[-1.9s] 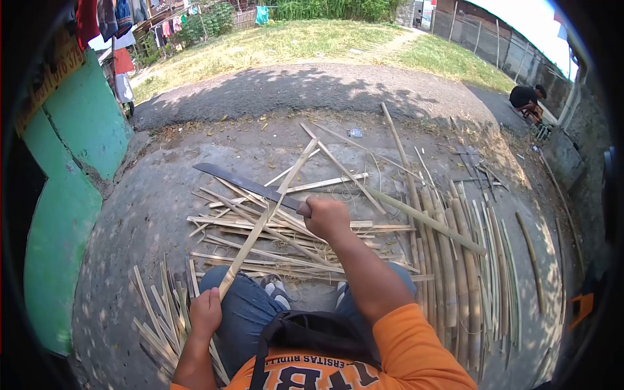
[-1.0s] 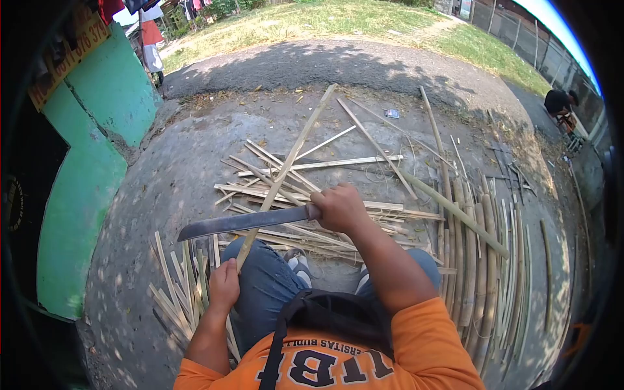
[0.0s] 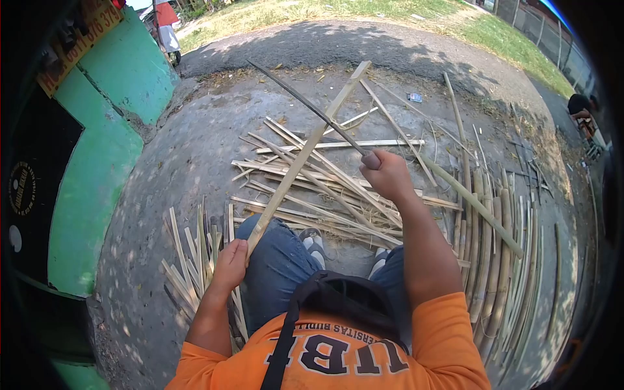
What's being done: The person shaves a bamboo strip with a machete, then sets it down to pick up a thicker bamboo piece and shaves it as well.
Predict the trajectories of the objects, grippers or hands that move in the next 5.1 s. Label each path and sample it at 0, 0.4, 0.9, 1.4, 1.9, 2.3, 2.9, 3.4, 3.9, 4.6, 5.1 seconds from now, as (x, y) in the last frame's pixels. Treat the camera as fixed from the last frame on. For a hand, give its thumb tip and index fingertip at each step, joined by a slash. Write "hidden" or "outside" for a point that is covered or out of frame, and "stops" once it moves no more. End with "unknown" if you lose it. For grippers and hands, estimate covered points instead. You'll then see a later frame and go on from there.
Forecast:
machete: (317, 112) (293, 116) (282, 145) (272, 176) (266, 182) (299, 130) (289, 146) (261, 197) (297, 140) (285, 147) (293, 141)
flat bamboo strip: (302, 157) (297, 143) (306, 138) (305, 145) (312, 149) (307, 159) (298, 174) (283, 165) (295, 158) (293, 161) (300, 161)
left hand: (244, 241)/(248, 254) (263, 234)/(235, 214) (277, 217)/(275, 215) (276, 212)/(268, 220) (279, 216)/(270, 221) (274, 220)/(266, 228) (262, 235)/(256, 241) (261, 236)/(256, 245) (256, 217)/(247, 221) (257, 219)/(249, 223) (263, 222)/(254, 227)
right hand: (362, 166)/(368, 161) (352, 175)/(357, 167) (354, 179)/(358, 174) (343, 186)/(347, 182) (332, 190)/(335, 188) (355, 164)/(360, 165) (352, 173)/(355, 169) (329, 197)/(332, 191) (356, 171)/(359, 167) (343, 179)/(346, 174) (348, 173)/(353, 170)

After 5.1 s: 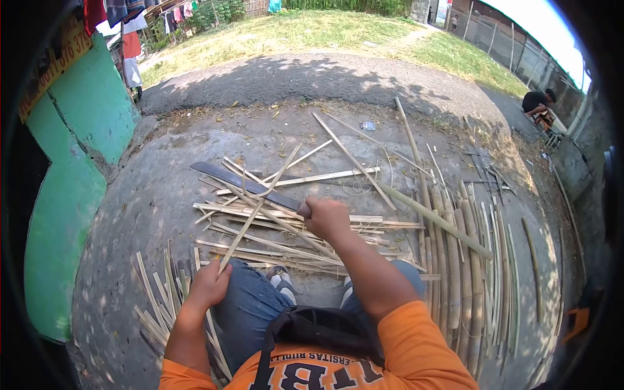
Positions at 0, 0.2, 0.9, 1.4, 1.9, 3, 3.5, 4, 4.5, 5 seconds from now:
machete: (252, 186) (232, 206) (237, 213) (252, 184) (266, 170) (273, 166) (281, 152) (236, 220) (252, 188) (297, 151)
flat bamboo strip: (259, 205) (263, 187) (267, 184) (276, 193) (275, 199) (274, 202) (273, 202) (274, 201) (280, 202) (280, 202)
left hand: (230, 266)/(223, 271) (231, 253)/(226, 257) (234, 251)/(240, 265) (260, 264)/(246, 260) (250, 268)/(245, 261) stops
right hand: (307, 212)/(311, 209) (298, 222)/(300, 217) (303, 222)/(304, 216) (306, 211)/(313, 210) (314, 202)/(320, 201) (323, 195)/(329, 197) (323, 193)/(328, 195) (301, 219)/(305, 217) (310, 208)/(316, 206) (335, 189)/(340, 190)

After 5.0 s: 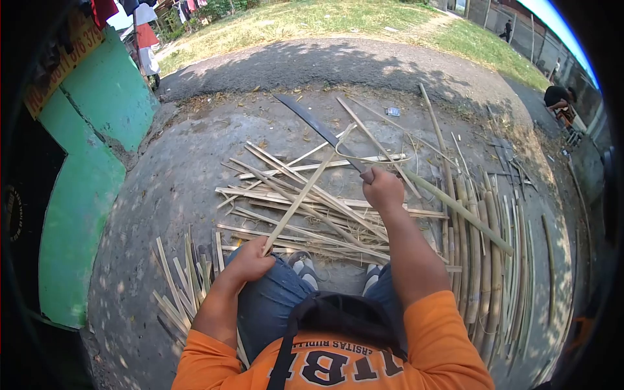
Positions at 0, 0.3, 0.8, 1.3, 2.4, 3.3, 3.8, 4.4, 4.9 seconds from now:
machete: (326, 135) (261, 206) (403, 140) (351, 100) (262, 199) (254, 217) (274, 191) (286, 176) (292, 159)
right hand: (365, 175)/(369, 176) (327, 205)/(332, 202) (391, 173)/(395, 175) (364, 166)/(371, 168) (326, 209)/(331, 207) (320, 218)/(324, 215) (335, 200)/(340, 200) (341, 195)/(345, 195) (343, 187)/(349, 189)

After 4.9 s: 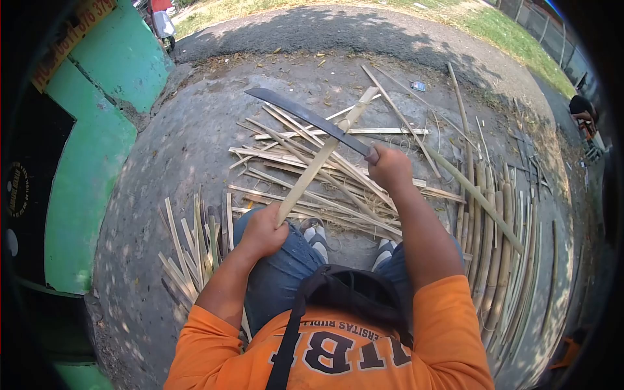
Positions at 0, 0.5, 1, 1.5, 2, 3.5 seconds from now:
machete: (315, 119) (292, 144) (277, 176) (322, 105) (351, 92) (326, 113)
right hand: (368, 155)/(374, 157) (359, 164)/(364, 165) (347, 181)/(352, 178) (373, 152)/(380, 152) (397, 139)/(402, 142) (386, 148)/(393, 150)

